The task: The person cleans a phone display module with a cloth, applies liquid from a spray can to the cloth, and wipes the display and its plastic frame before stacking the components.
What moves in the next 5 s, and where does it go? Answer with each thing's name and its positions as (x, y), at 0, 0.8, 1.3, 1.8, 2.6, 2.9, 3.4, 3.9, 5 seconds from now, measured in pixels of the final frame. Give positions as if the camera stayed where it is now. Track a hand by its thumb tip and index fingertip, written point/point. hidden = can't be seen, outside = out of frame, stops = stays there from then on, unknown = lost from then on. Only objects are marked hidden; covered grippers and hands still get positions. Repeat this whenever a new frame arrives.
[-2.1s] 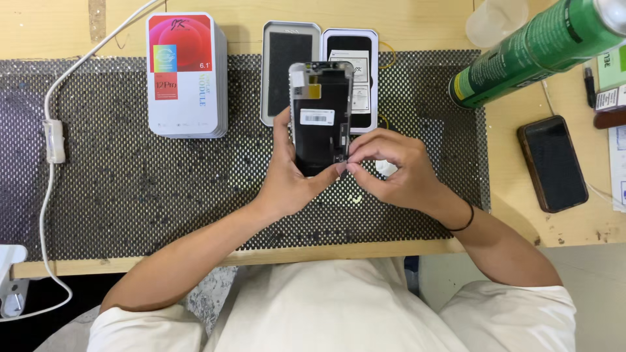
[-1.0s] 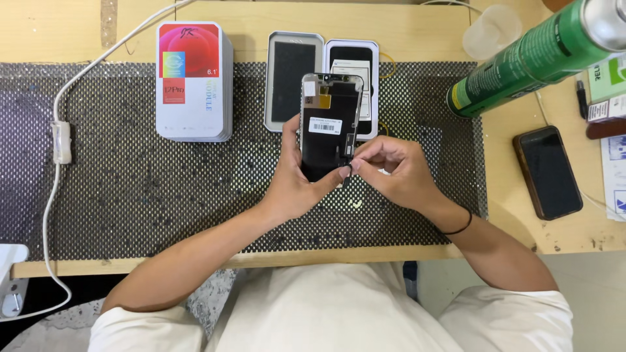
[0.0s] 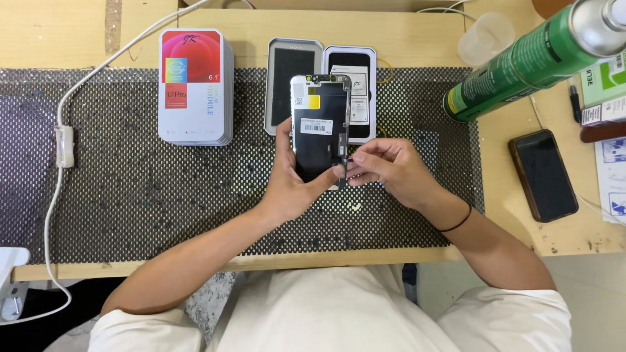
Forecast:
black phone display module: (320, 130) (322, 131) (333, 140) (333, 141) (329, 137) (329, 141) (330, 141) (333, 141) (319, 135)
left hand: (329, 166)/(299, 112) (332, 167)/(303, 115) (341, 175)/(321, 125) (339, 169)/(323, 127) (334, 173)/(316, 126) (337, 173)/(314, 128) (335, 172)/(319, 130) (336, 167)/(320, 127) (343, 165)/(307, 122)
right hand: (354, 156)/(352, 160) (359, 160)/(351, 160) (348, 172)/(351, 155) (347, 172)/(349, 158) (350, 172)/(350, 157) (350, 175)/(349, 162) (350, 173)/(350, 162) (350, 172)/(351, 162) (352, 173)/(343, 141)

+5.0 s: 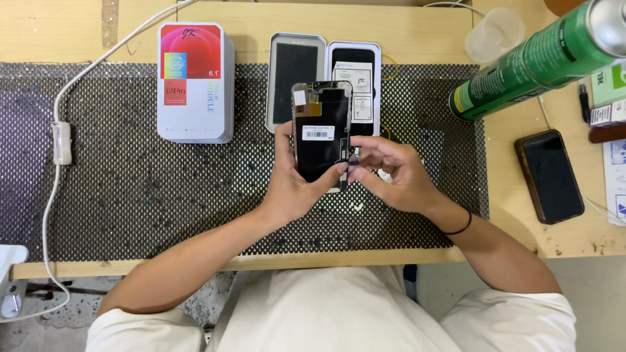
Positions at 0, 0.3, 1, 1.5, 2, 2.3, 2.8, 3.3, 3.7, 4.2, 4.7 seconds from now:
black phone display module: (322, 135) (324, 138) (338, 183) (335, 197) (336, 196) (333, 196) (335, 195) (329, 189) stops
white cleaning cloth: (384, 175) (384, 175) (400, 170) (419, 167) outside outside outside (432, 138) (325, 199) (322, 199) (337, 218)
left hand: (347, 166)/(310, 121) (348, 170)/(314, 126) (342, 188)/(331, 171) (322, 180)/(303, 195) (328, 174)/(302, 185) (327, 175)/(301, 184) (328, 174)/(302, 182) (310, 144)/(291, 153) (310, 151)/(292, 159) (317, 151)/(293, 155) (314, 155)/(294, 158)
right hand: (356, 174)/(347, 140) (356, 168)/(348, 143) (401, 178)/(410, 165) (408, 164)/(431, 160) outside outside outside unknown

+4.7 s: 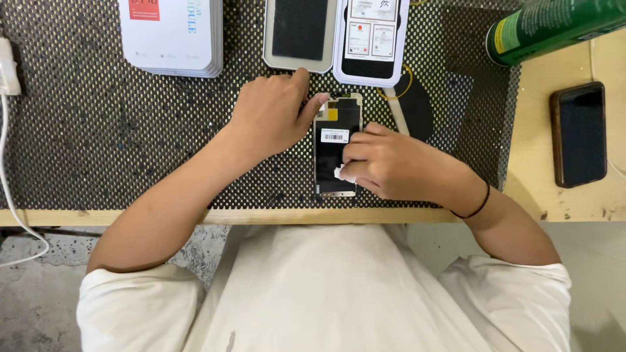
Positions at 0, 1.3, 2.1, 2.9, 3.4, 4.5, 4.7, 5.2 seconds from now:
white cleaning cloth: (343, 174) (322, 160) (323, 121) (343, 107) (352, 124) (339, 111) (334, 114) (351, 114)
left hand: (322, 99)/(298, 101) (321, 98)/(299, 98) (321, 98)/(298, 100) (320, 99)/(298, 99) (317, 104)/(308, 98) (310, 117)/(313, 115) (307, 119)/(308, 120) (306, 123)/(307, 120)
right hand: (345, 177)/(346, 177) (327, 159)/(320, 157) (338, 123)/(330, 127) (360, 116)/(348, 117) (366, 130)/(353, 129) (356, 113)/(335, 104) (349, 116)/(332, 108) (360, 117)/(354, 111)

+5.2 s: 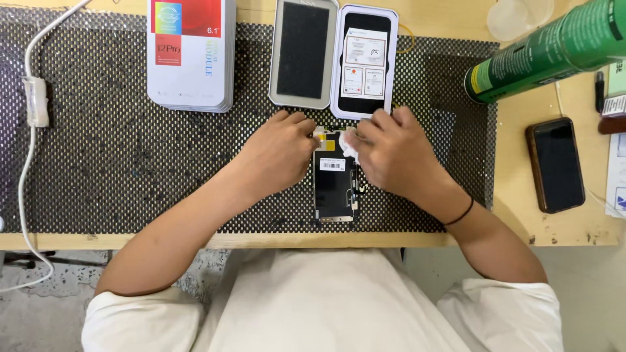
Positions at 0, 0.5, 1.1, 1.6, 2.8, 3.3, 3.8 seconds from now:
white cleaning cloth: (348, 146) (351, 159) (354, 149) (358, 159) (316, 170) (364, 187) (449, 134)
right hand: (356, 148)/(350, 143) (360, 157)/(355, 153) (366, 167)/(354, 169) (362, 165)/(354, 161) (328, 183)/(325, 182) (370, 193)/(368, 191) (374, 158)/(365, 145)

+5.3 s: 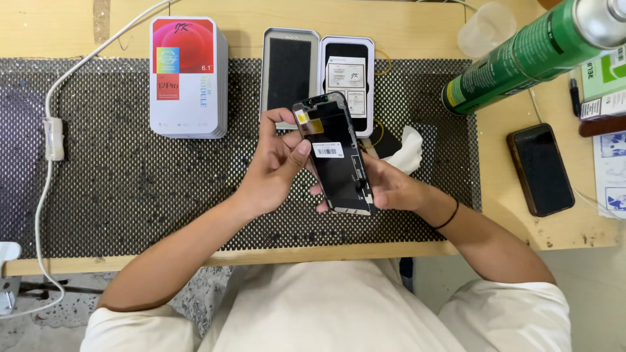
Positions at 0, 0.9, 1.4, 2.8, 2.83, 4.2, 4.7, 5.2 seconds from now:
black phone display module: (334, 154) (368, 123) (366, 126) (360, 131) (360, 131) (356, 130) (354, 130) (350, 134)
left hand: (303, 143)/(296, 122) (344, 210)/(359, 187) (346, 200)/(362, 169) (347, 215)/(358, 186) (347, 215)/(359, 186) (354, 221)/(368, 178) (349, 223)/(364, 183) (348, 213)/(361, 174)
right hand: (378, 207)/(321, 155) (360, 193)/(345, 127) (358, 192)/(344, 132) (365, 201)/(338, 138) (365, 201)/(338, 138) (371, 190)/(335, 142) (371, 190)/(335, 143) (366, 193)/(333, 145)

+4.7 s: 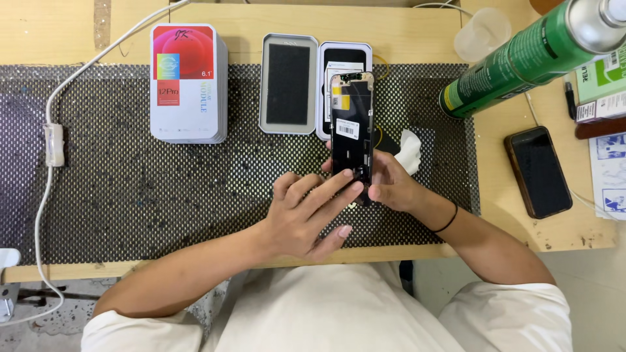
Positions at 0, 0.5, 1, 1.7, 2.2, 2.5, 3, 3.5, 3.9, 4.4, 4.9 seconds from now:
black phone display module: (351, 135) (347, 139) (352, 131) (359, 81) (342, 87) (341, 91) (339, 92) (339, 121) (337, 134) stops
white cleaning cloth: (409, 152) (409, 152) (409, 152) (409, 152) (409, 152) (409, 152) (409, 152) (409, 152) (392, 168) (401, 160) (403, 120)
white plastic display tray: (344, 90) (344, 90) (344, 90) (344, 90) (344, 90) (344, 90) (341, 92) (338, 122) (336, 135) stops
left hand: (346, 228)/(361, 188) (345, 218)/(359, 178) (348, 214)/(357, 170) (310, 148)/(314, 136) (311, 151)/(312, 138) (315, 149)/(311, 123) (323, 152)/(320, 125) (313, 147)/(313, 158) (310, 152)/(301, 150) (342, 192)/(313, 140) (335, 193)/(308, 138)
right hand: (368, 195)/(333, 148) (363, 197)/(330, 150) (354, 192)/(334, 142) (340, 121)/(386, 101) (324, 120)/(368, 108) (332, 117)/(369, 96) (361, 113)/(366, 91) (371, 128)/(365, 110) (383, 142)/(397, 139) (404, 150)/(417, 154) (410, 134)/(418, 131)

